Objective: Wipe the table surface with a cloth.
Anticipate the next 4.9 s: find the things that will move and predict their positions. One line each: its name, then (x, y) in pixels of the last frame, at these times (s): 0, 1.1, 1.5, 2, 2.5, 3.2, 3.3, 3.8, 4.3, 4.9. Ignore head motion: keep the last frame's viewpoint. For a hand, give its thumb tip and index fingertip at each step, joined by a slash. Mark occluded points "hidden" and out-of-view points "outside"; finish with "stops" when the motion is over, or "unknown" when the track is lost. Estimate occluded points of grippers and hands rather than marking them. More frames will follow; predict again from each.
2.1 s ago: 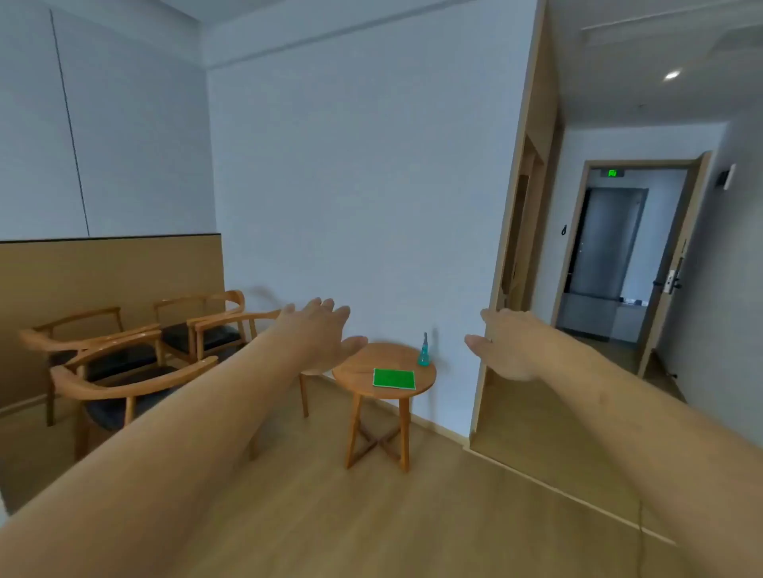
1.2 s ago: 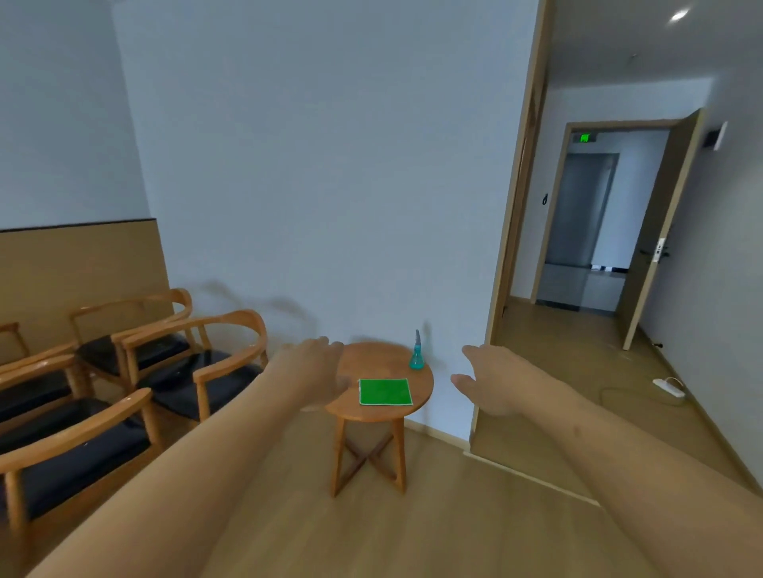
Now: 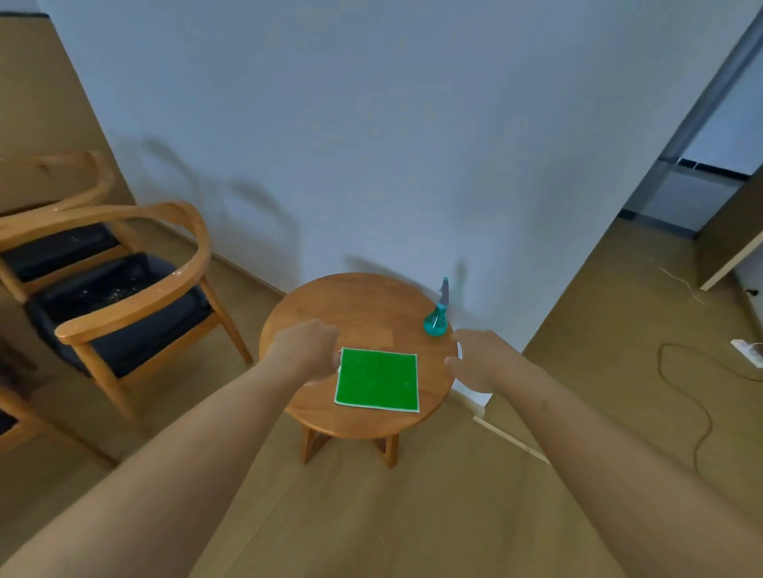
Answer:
green cleaning cloth: (378, 380) (380, 380) (380, 380) (358, 361) (350, 378) (328, 403) (314, 392) (330, 401) (408, 386) (379, 414)
left hand: (340, 348)/(330, 343) (364, 379)/(360, 356) (367, 381)/(359, 364) (343, 368)/(335, 351) (351, 396)/(335, 384) (294, 424)/(286, 410) (283, 421)/(273, 403) (321, 388)/(314, 376) (368, 396)/(359, 379) (336, 380)/(325, 365)
right hand: (444, 356)/(450, 346) (390, 381)/(392, 362) (374, 378)/(385, 376) (351, 362)/(358, 351) (349, 377)/(344, 364) (301, 421)/(302, 405) (288, 407)/(285, 392) (314, 418)/(308, 393) (396, 383)/(398, 369) (356, 410)/(367, 398)

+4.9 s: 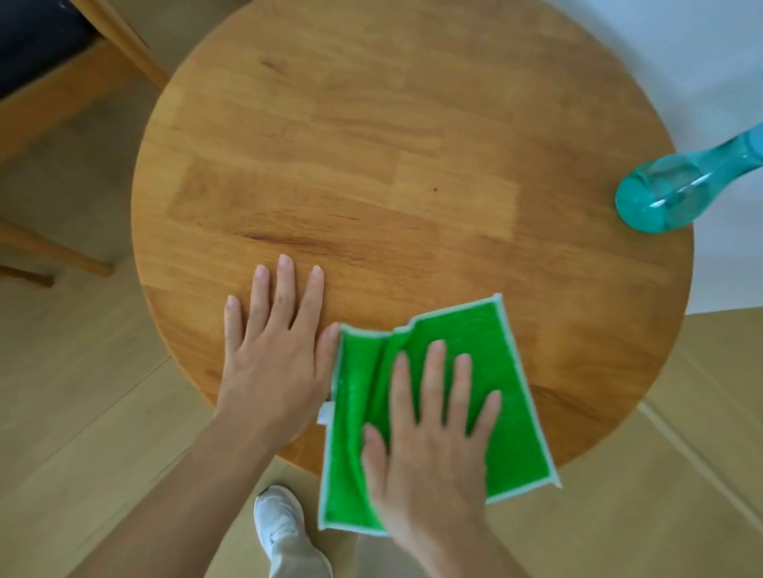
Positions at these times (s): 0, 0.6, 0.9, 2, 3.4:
green cleaning cloth: (429, 417) (572, 327) (592, 321) (555, 150) (265, 131)
teal spray bottle: (697, 179) (697, 179) (697, 179) (487, 19) outside
left hand: (328, 318)/(308, 262) (491, 331)/(480, 266) (575, 266)/(597, 189) outside outside
right hand: (370, 411)/(408, 360) (558, 305)/(584, 262) (576, 305)/(621, 268) (516, 110)/(562, 84) (206, 101)/(205, 51)

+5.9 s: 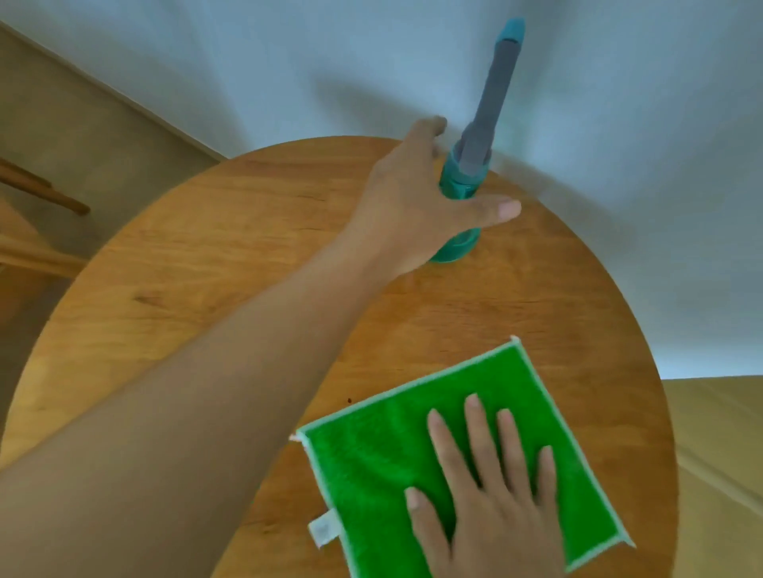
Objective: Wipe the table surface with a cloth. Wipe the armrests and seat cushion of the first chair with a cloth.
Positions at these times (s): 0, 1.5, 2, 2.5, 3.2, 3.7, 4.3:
green cleaning cloth: (459, 483) outside outside outside outside outside outside
right hand: (402, 478)/(421, 414) outside outside outside outside outside outside

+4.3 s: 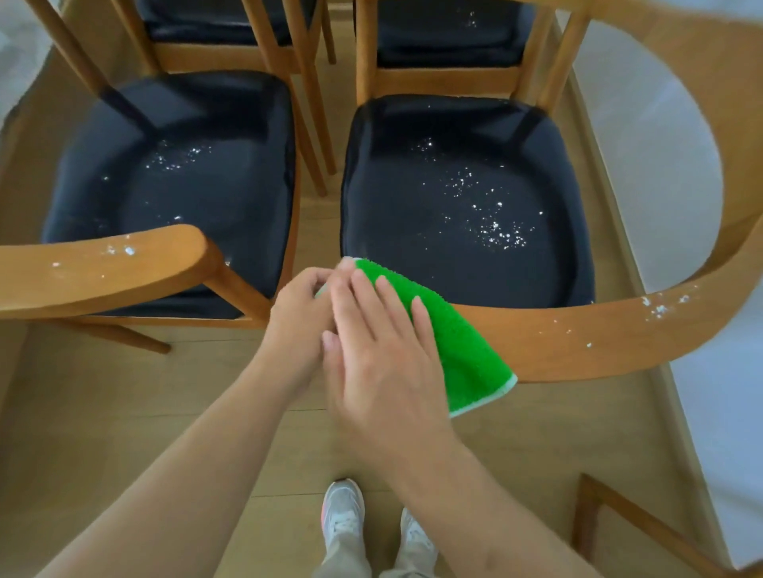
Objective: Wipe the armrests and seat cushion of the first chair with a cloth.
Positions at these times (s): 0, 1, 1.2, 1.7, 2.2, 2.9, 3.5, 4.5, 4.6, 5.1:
green cleaning cloth: (423, 340) (597, 336) (638, 325) (633, 320) (627, 320) (690, 280) (597, 336) (700, 313) (707, 306) (751, 229)
left hand: (347, 268)/(355, 290) (531, 319)/(496, 294) (541, 316)/(510, 320) (525, 314)/(508, 325) (527, 309)/(508, 327) (526, 307)/(506, 326) (535, 306)/(515, 333) (679, 283)/(646, 308) (689, 279)/(656, 305) (717, 281)/(666, 309)
right hand: (338, 331)/(343, 288) (567, 318)/(558, 277) (630, 314)/(630, 269) (613, 309)/(624, 263) (606, 313)/(618, 274) (682, 265)/(728, 235) (579, 338)/(653, 338) (703, 305)/(752, 279) (714, 297)/(740, 269) (754, 207)/outside

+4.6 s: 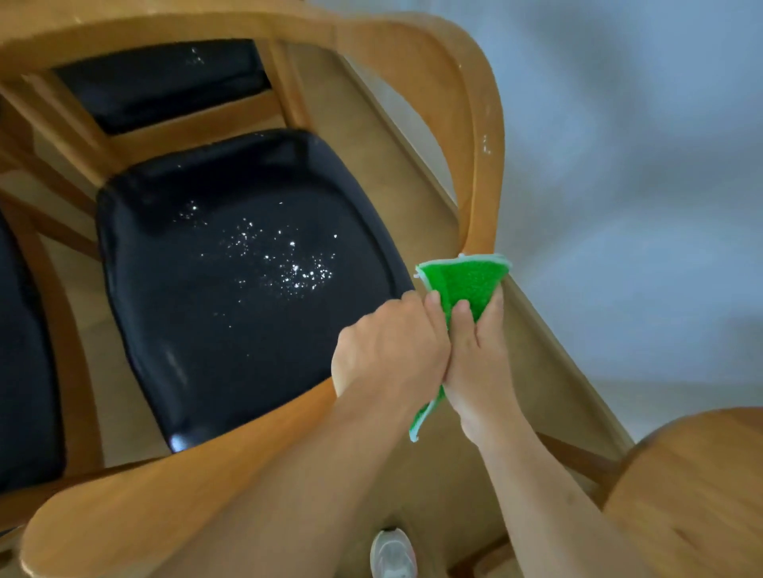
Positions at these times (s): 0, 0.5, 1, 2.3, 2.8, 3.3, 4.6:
green cleaning cloth: (459, 304) (476, 208) (471, 102) (423, 39) (481, 82) (419, 13) (176, 6)
left hand: (429, 290)/(418, 324) (440, 292)/(428, 322) (438, 304)/(430, 329) (484, 46)/(495, 98) (486, 49)/(463, 142) (417, 28)/(419, 85) (150, 67)/(169, 66)
right hand: (458, 296)/(470, 258) (467, 191)/(492, 171) (474, 61)/(471, 85) (421, 19)/(401, 9) (481, 63)/(442, 79) (433, 8)/outside (119, 19)/outside

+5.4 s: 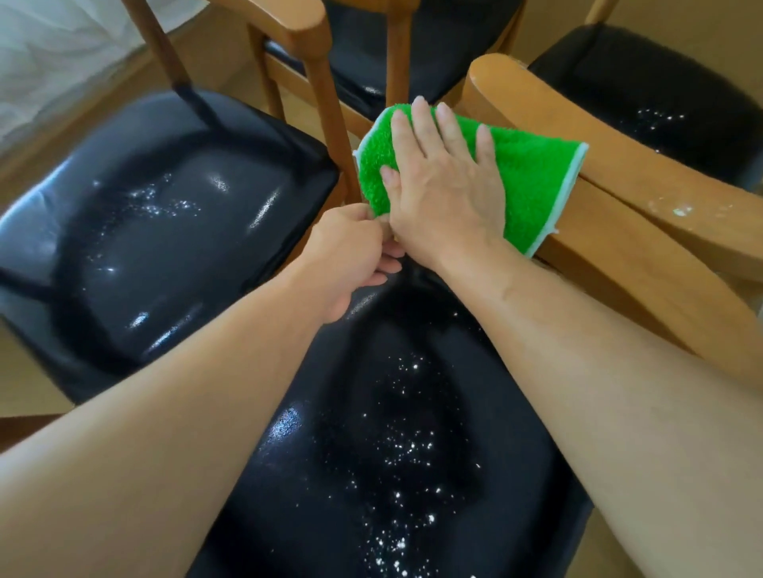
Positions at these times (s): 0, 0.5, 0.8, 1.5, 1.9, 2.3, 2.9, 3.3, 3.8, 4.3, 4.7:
green cleaning cloth: (471, 179) (439, 323) (435, 326) (435, 330) (396, 462) (438, 340) (441, 327) (416, 308) (509, 348) (526, 363) (416, 299)
left hand: (391, 225)/(403, 230) (380, 391)/(389, 403) (335, 377)/(345, 387) (331, 405)/(312, 340) (333, 438)/(310, 343) (330, 437)/(309, 345) (330, 444)/(308, 348) (331, 455)/(308, 348) stops
right hand: (389, 163)/(403, 104) (392, 342)/(410, 299) (379, 355)/(404, 310) (392, 341)/(412, 297) (349, 502)/(358, 437) (399, 344)/(417, 305) (409, 331)/(426, 293) (376, 304)/(389, 269) (502, 317)/(510, 330) (507, 321)/(530, 325) (382, 288)/(403, 258)

